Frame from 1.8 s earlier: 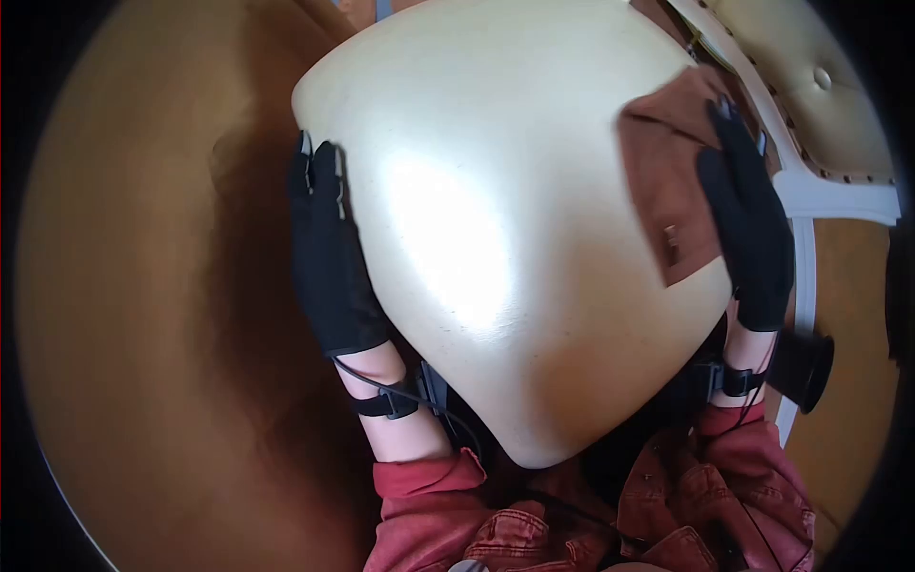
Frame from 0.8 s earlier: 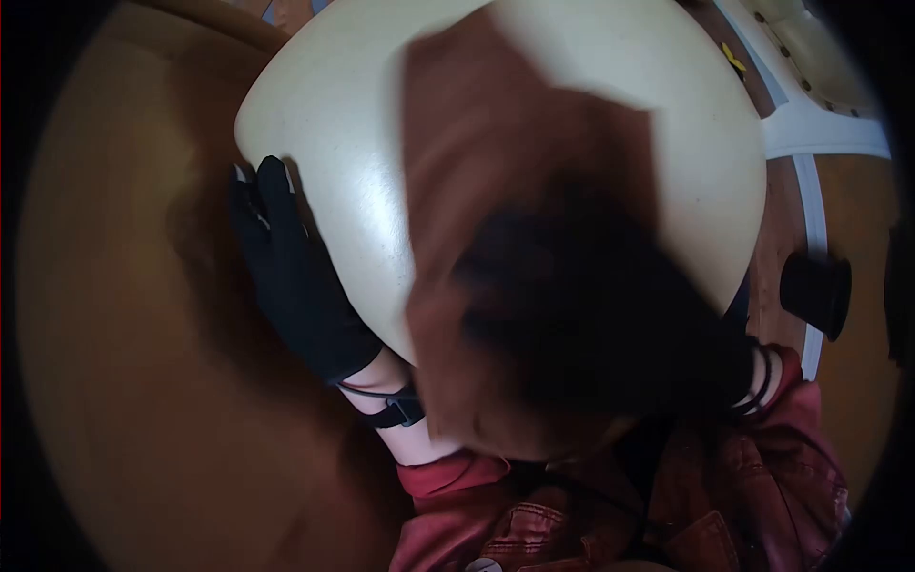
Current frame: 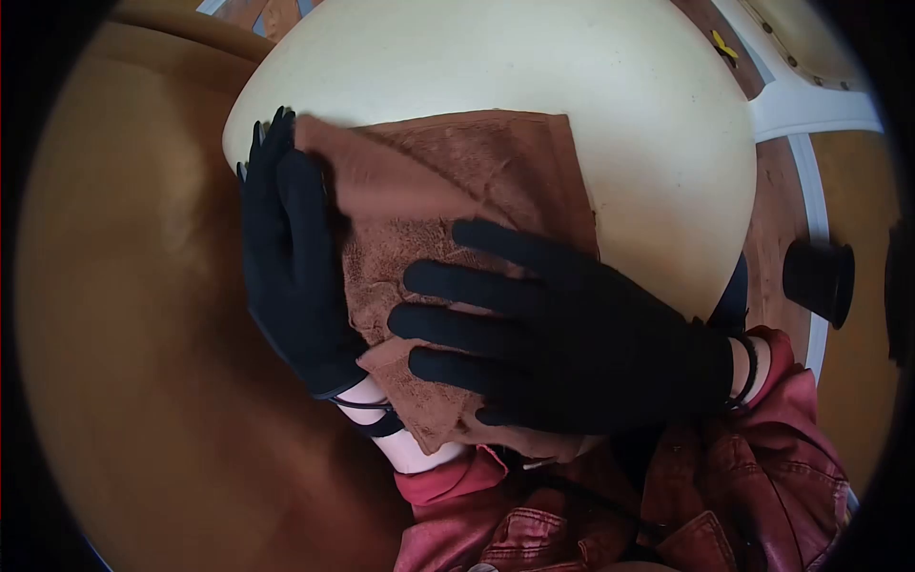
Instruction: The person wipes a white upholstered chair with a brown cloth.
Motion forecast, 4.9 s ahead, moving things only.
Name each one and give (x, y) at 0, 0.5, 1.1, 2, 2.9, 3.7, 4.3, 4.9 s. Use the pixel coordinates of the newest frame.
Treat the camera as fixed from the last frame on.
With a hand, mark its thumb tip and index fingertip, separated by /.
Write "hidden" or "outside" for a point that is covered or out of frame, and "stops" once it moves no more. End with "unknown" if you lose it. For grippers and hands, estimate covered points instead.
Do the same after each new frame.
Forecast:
brown cloth: (465, 265) (698, 125) (725, 143) (745, 133) (660, 234) (558, 271) (803, 189) (677, 169)
left hand: (315, 173)/(292, 135) (381, 171)/(357, 131) (429, 183)/(417, 127) (455, 185)/(411, 123) (444, 165)/(397, 114) (448, 183)/(412, 127) (724, 265)/(575, 34) (633, 223)/(540, 170)
right hand: (505, 354)/(431, 291) (723, 154)/(714, 92) (768, 148)/(759, 80) (789, 158)/(788, 96) (702, 261)/(692, 185) (591, 372)/(537, 281) (814, 247)/(812, 147) (777, 158)/(760, 87)

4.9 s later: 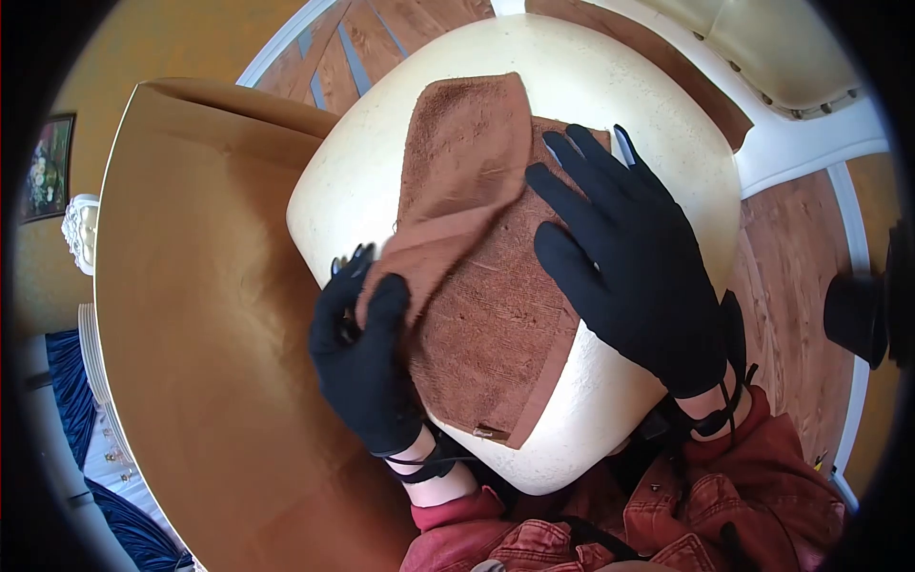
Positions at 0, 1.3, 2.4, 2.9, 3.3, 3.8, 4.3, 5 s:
brown cloth: (483, 250) (481, 256) (639, 170) (434, 159) (533, 131) (522, 150) (531, 138) (519, 154)
left hand: (407, 290)/(383, 268) (472, 312)/(436, 229) (635, 343)/(637, 230) (503, 271)/(467, 204) (565, 286)/(539, 202) (490, 300)/(449, 234) (487, 308)/(412, 229) (522, 356)/(493, 277)
right hand: (576, 222)/(558, 165) (681, 227)/(642, 138) (758, 217)/(729, 118) (768, 236)/(753, 130) (755, 237)/(742, 135) (696, 232)/(679, 168) (700, 227)/(683, 159) (705, 229)/(690, 162)

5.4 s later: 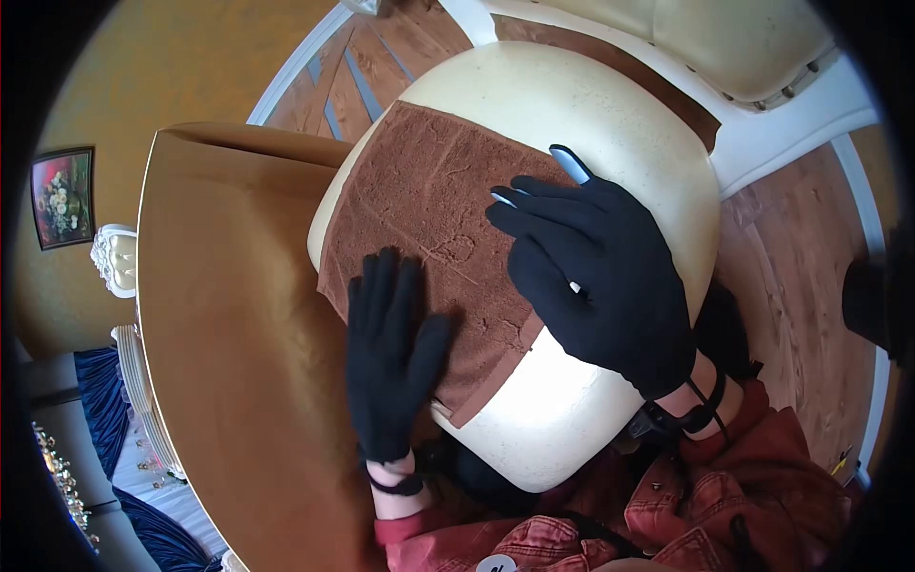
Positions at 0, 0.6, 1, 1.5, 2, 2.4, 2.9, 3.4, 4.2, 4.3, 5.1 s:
brown cloth: (440, 246) (382, 219) (438, 249) (398, 229) (364, 221) (388, 230) (377, 232) (418, 278) (417, 328) (407, 330) (459, 344)
left hand: (423, 332)/(397, 277) (390, 285)/(360, 252) (463, 306)/(445, 253) (401, 287)/(385, 255) (406, 293)/(382, 255) (417, 301)/(397, 259) (416, 306)/(404, 268) (426, 333)/(414, 287) (328, 318)/(338, 296) (333, 311)/(341, 288) (344, 319)/(351, 291)
right hand: (538, 251)/(515, 212) (536, 257)/(511, 211) (530, 260)/(503, 215) (528, 261)/(497, 217) (520, 270)/(491, 225) (522, 272)/(493, 227) (524, 272)/(494, 225) (495, 288)/(469, 252) (482, 373)/(453, 328) (463, 388)/(430, 343) (495, 334)/(473, 297)

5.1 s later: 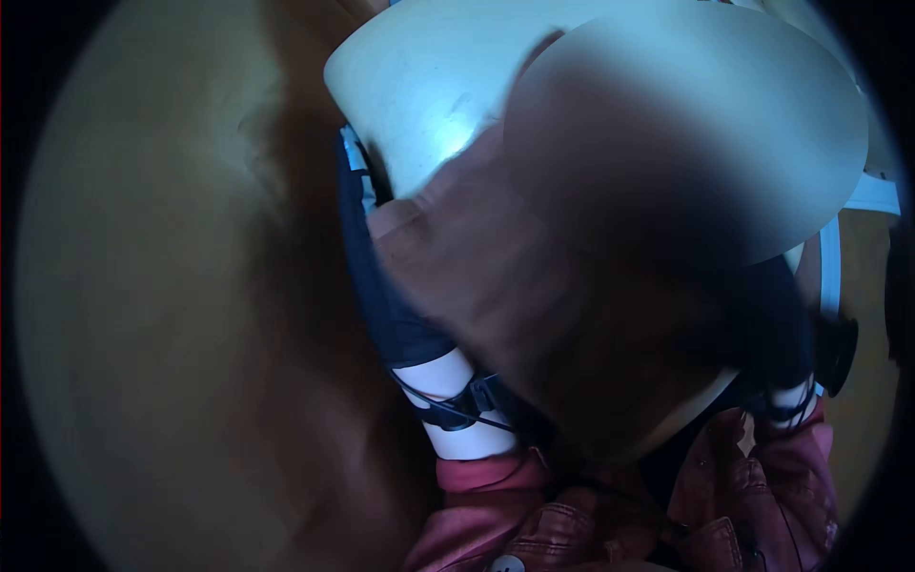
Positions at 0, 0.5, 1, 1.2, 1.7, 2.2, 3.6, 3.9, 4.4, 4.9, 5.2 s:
brown cloth: (572, 265) (562, 286) (587, 304) (638, 185) (583, 203) (573, 152) (686, 228) (684, 224) (668, 249) (697, 241) (665, 230)
left hand: (373, 164)/(383, 128) (351, 181)/(377, 163) (347, 172)/(365, 135) (350, 169)/(357, 144) (363, 164)/(339, 129) (378, 134)/(336, 112) (620, 257)/(596, 222) (621, 255)/(613, 225) (668, 240)/(655, 211) (664, 234)/(646, 206) (646, 242)/(643, 212)
right hand: (653, 261)/(627, 198) (706, 236)/(708, 162) (677, 265)/(687, 198) (700, 239)/(705, 173) (697, 212)/(680, 137) (662, 199)/(646, 123) (687, 298)/(691, 274) (695, 278)/(697, 258) (687, 309)/(684, 290) (712, 277)/(708, 257) (709, 310)/(700, 284)

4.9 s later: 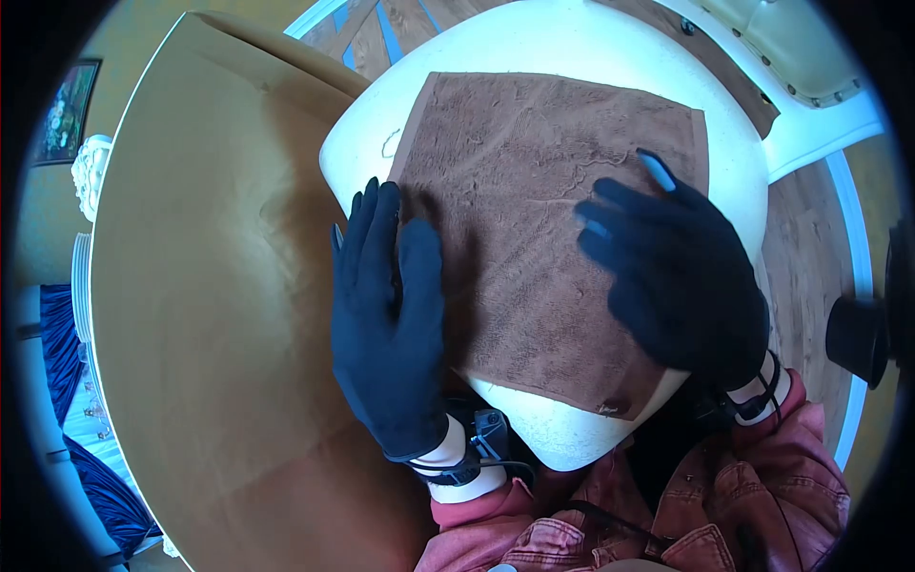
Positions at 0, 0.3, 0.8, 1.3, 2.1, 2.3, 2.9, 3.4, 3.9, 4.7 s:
brown cloth: (543, 229) (502, 230) (458, 216) (450, 212) (478, 198) (476, 212) (531, 190) (517, 228) (510, 229) (497, 222)
left hand: (432, 240)/(400, 205) (457, 260)/(434, 214) (434, 270)/(405, 226) (464, 269)/(413, 220) (449, 238)/(406, 198) (456, 239)/(416, 194) (453, 219)/(407, 171) (457, 253)/(402, 202) (443, 259)/(376, 212) (395, 255)/(345, 230)
right hand: (620, 295)/(600, 254) (596, 375)/(568, 320) (588, 339)/(563, 292) (587, 345)/(557, 291) (607, 291)/(591, 222) (631, 338)/(598, 288) (682, 229)/(626, 177) (671, 282)/(631, 232) (628, 295)/(588, 231) (601, 313)/(564, 268)

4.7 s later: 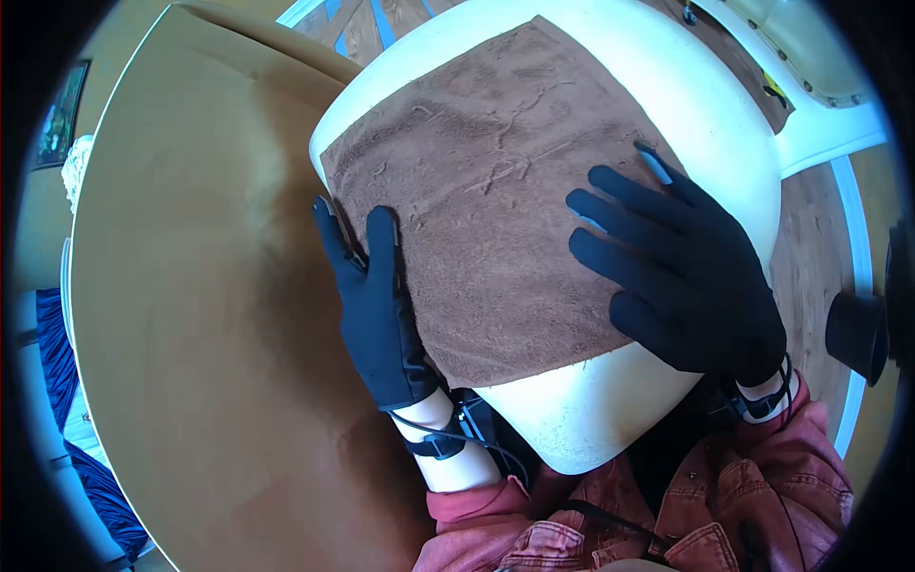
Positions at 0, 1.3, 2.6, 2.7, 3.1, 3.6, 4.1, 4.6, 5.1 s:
brown cloth: (508, 203) (489, 213) (527, 262) (525, 270) (513, 273) stops
left hand: (404, 237)/(345, 212) (361, 237)/(344, 218) (340, 251)/(357, 214) (343, 252)/(358, 211) (346, 259)/(351, 219) (335, 266)/(348, 221) (321, 269)/(340, 226) (329, 271)/(333, 233) (331, 274)/(333, 234)
right hand: (636, 296)/(599, 246) (653, 308)/(619, 260) (681, 365)/(663, 324) (682, 376)/(659, 324) (665, 398)/(636, 336) (634, 401)/(605, 337) (606, 407)/(543, 352) (592, 395)/(553, 332) (600, 384)/(555, 326)

